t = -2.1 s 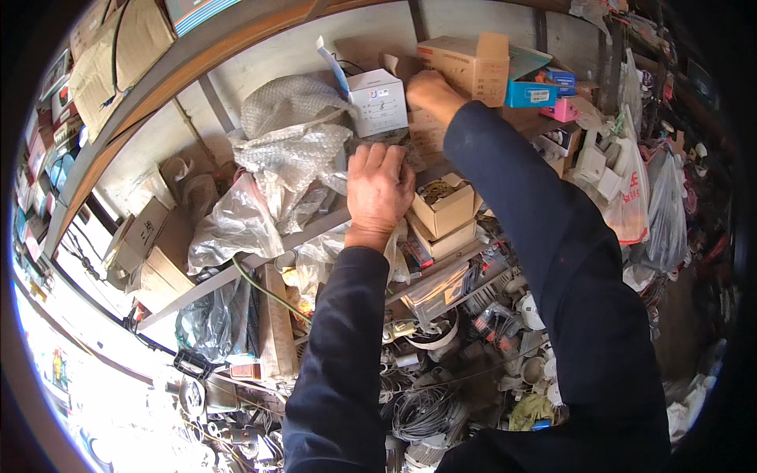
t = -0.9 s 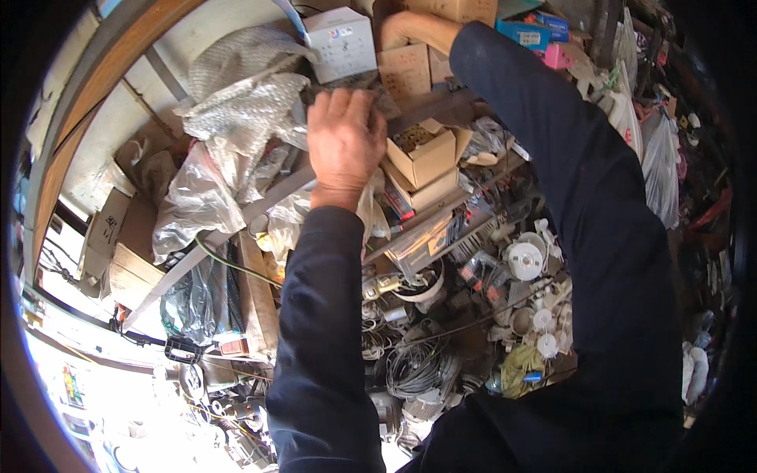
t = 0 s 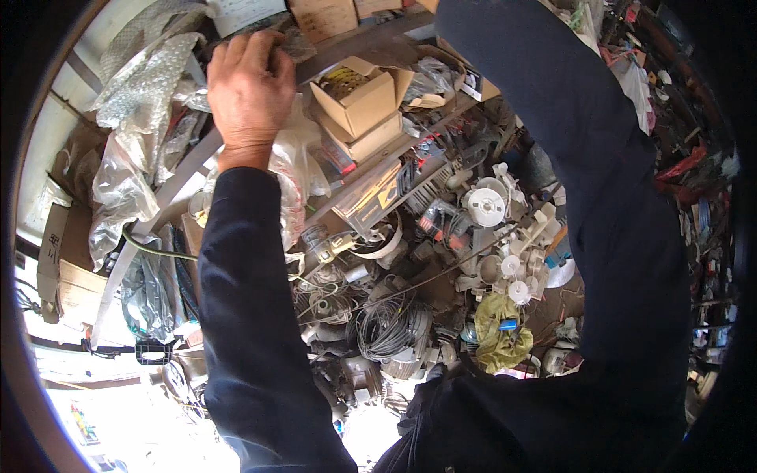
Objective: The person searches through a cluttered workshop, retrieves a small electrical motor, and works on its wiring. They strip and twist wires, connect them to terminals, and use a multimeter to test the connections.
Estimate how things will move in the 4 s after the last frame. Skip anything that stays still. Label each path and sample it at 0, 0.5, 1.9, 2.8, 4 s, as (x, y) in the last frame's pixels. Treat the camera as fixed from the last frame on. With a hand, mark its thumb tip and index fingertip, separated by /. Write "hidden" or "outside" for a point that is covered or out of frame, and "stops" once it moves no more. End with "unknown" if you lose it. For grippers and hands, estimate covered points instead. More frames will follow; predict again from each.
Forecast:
left hand: (276, 49)/(280, 41) (263, 57)/(266, 46) (259, 68)/(265, 58) (253, 68)/(254, 62) (251, 64)/(258, 53)
right hand: outside (491, 141)/(488, 143) (467, 274)/(460, 271) (464, 275)/(458, 274) (456, 282)/(452, 270)

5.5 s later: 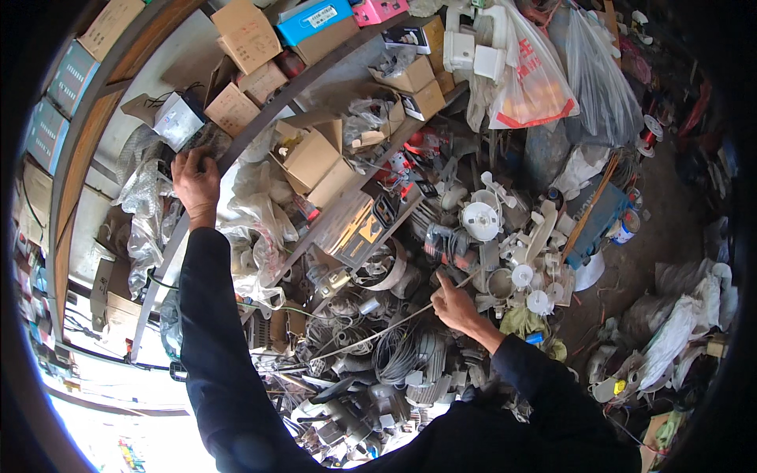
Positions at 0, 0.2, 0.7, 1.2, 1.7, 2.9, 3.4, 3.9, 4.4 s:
black cylindrical capacitor with wire leads: hidden hidden hidden (378, 68) (384, 309) (391, 424) (394, 418) (394, 447) outside
left hand: (203, 158)/(206, 149) (203, 159)/(207, 150) (210, 157)/(212, 150) (217, 154)/(217, 145) (342, 291)/(367, 254) (386, 442)/(385, 416) (390, 430)/(393, 412) (397, 452)/(402, 442) outside
right hand: (436, 301)/(441, 273) (417, 180)/(414, 178) (396, 108)/(401, 111) (369, 64)/(378, 64) (381, 249)/(405, 252) (361, 396)/(373, 391) (369, 389)/(382, 383) (377, 430)/(390, 429) outside

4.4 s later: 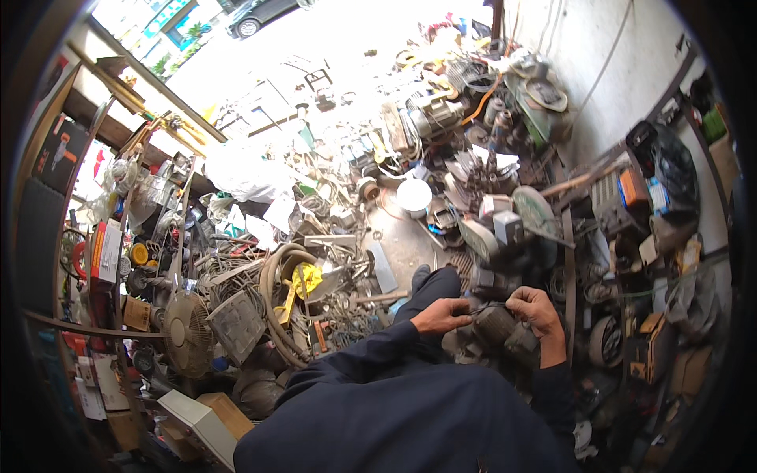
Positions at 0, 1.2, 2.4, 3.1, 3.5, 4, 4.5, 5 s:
black cylindrical capacitor with wire leads: (466, 312) (347, 131) (350, 47) (341, 25) (339, 21) (345, 11) (338, 16) (326, 14)
left hand: (471, 320)/(467, 317) (350, 132)/(353, 132) (350, 47)/(350, 47) (342, 23)/(344, 25) (341, 21)/(342, 22) (347, 10)/(347, 10) (340, 14)/(340, 14) (327, 13)/(328, 13)
right hand: (508, 301)/(511, 304) (351, 116)/(353, 116) (357, 44)/(358, 45) (343, 21)/(345, 22) (342, 18)/(342, 18) (348, 8)/(348, 9) (342, 14)/(341, 14) (331, 8)/(330, 8)

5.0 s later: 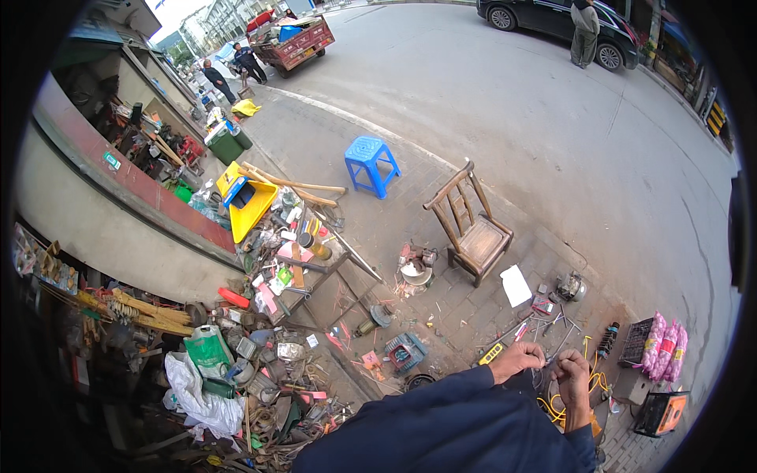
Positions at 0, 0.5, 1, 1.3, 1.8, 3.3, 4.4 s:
black cylindrical capacitor with wire leads: (537, 361) (539, 266) (574, 255) (576, 258) (572, 264) (567, 274) (568, 278)
left hand: (541, 363)/(542, 363) (542, 266)/(541, 266) (577, 256)/(576, 256) (577, 260)/(577, 260) (570, 268)/(570, 267) (568, 277)/(570, 278) (569, 284)/(570, 284)
right hand: (565, 362)/(565, 357) (544, 271)/(544, 270) (579, 260)/(578, 263) (580, 265)/(577, 266) (558, 298)/(553, 299) (569, 280)/(570, 284) (573, 285)/(570, 288)

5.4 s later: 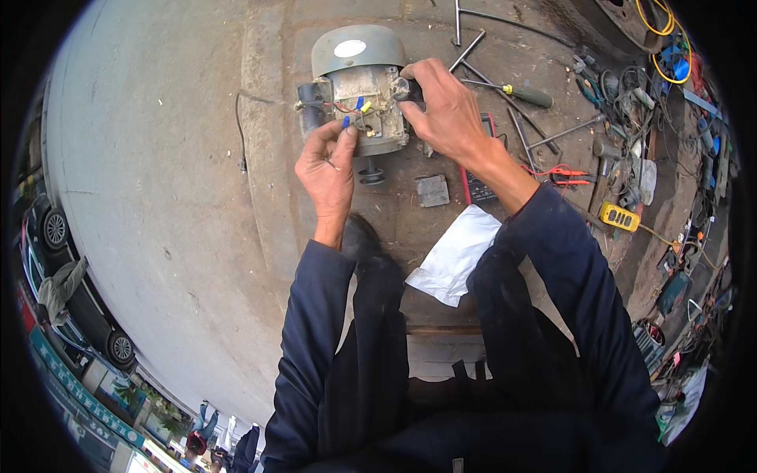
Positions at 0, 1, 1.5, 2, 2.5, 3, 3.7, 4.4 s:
black cylindrical capacitor with wire leads: (331, 148) (335, 152) (339, 153) (341, 155) (341, 153) (297, 158) (334, 157) (349, 144)
small blue wire cap: (347, 122) (350, 121) (356, 124) hidden hidden hidden (357, 122) (362, 121)
motor lead wires with yellow caps: (360, 121) (360, 120) (355, 122) (336, 122) (340, 126) (336, 136) (334, 134) (343, 129)
left hand: (350, 129)/(344, 124) (354, 129)/(347, 124) (358, 131)/(350, 125) (358, 133)/(350, 125) (360, 132)/(355, 126) (312, 129)/(311, 121) (346, 144)/(332, 123) (359, 130)/(354, 119)
right hand: (405, 102)/(408, 74) (402, 100)/(399, 78) (369, 98)/(380, 97) (353, 118)/(380, 117) (355, 123)/(368, 113) (361, 114)/(378, 109) (361, 113)/(376, 109) (362, 108)/(385, 112)

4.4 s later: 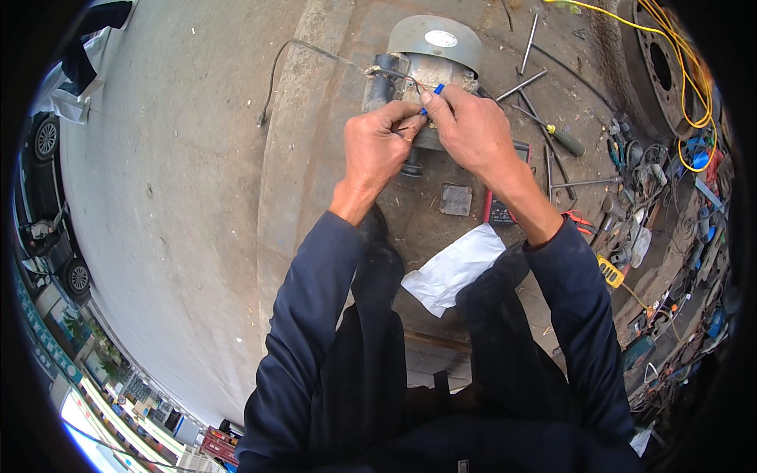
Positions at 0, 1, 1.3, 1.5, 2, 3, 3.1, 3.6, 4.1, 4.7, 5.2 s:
black cylindrical capacitor with wire leads: (402, 129) (412, 134) (413, 134) (411, 134) (413, 134) (411, 135) (411, 135) (391, 130) (378, 121) (365, 103) (391, 118)
small blue wire cap: (423, 111) (425, 119) (427, 118) (427, 117) (426, 118) (444, 119) (445, 140) (433, 174) (422, 205) stops
motor lead wires with yellow caps: (416, 112) (422, 118) (423, 118) (423, 119) (423, 119) (432, 119) (433, 119) (425, 118) (413, 119) (409, 115) (415, 116)
left hand: (417, 118)/(415, 107) (420, 119)/(418, 115) (422, 119)/(419, 115) (422, 119)/(419, 116) (421, 119)/(417, 121) (423, 120)/(417, 118) (424, 121)/(418, 118) (413, 126)/(414, 116) (403, 112)/(411, 108) (393, 95)/(395, 88) (412, 115)/(411, 106)
right hand: (431, 99)/(447, 111) (431, 104)/(448, 110) (435, 108)/(448, 114) (434, 106)/(443, 113) (436, 114)/(447, 116) (444, 124)/(449, 117) (445, 146)/(449, 139) (421, 196)/(425, 188) (429, 131)/(430, 115) (426, 124)/(427, 113) (427, 124)/(430, 115)

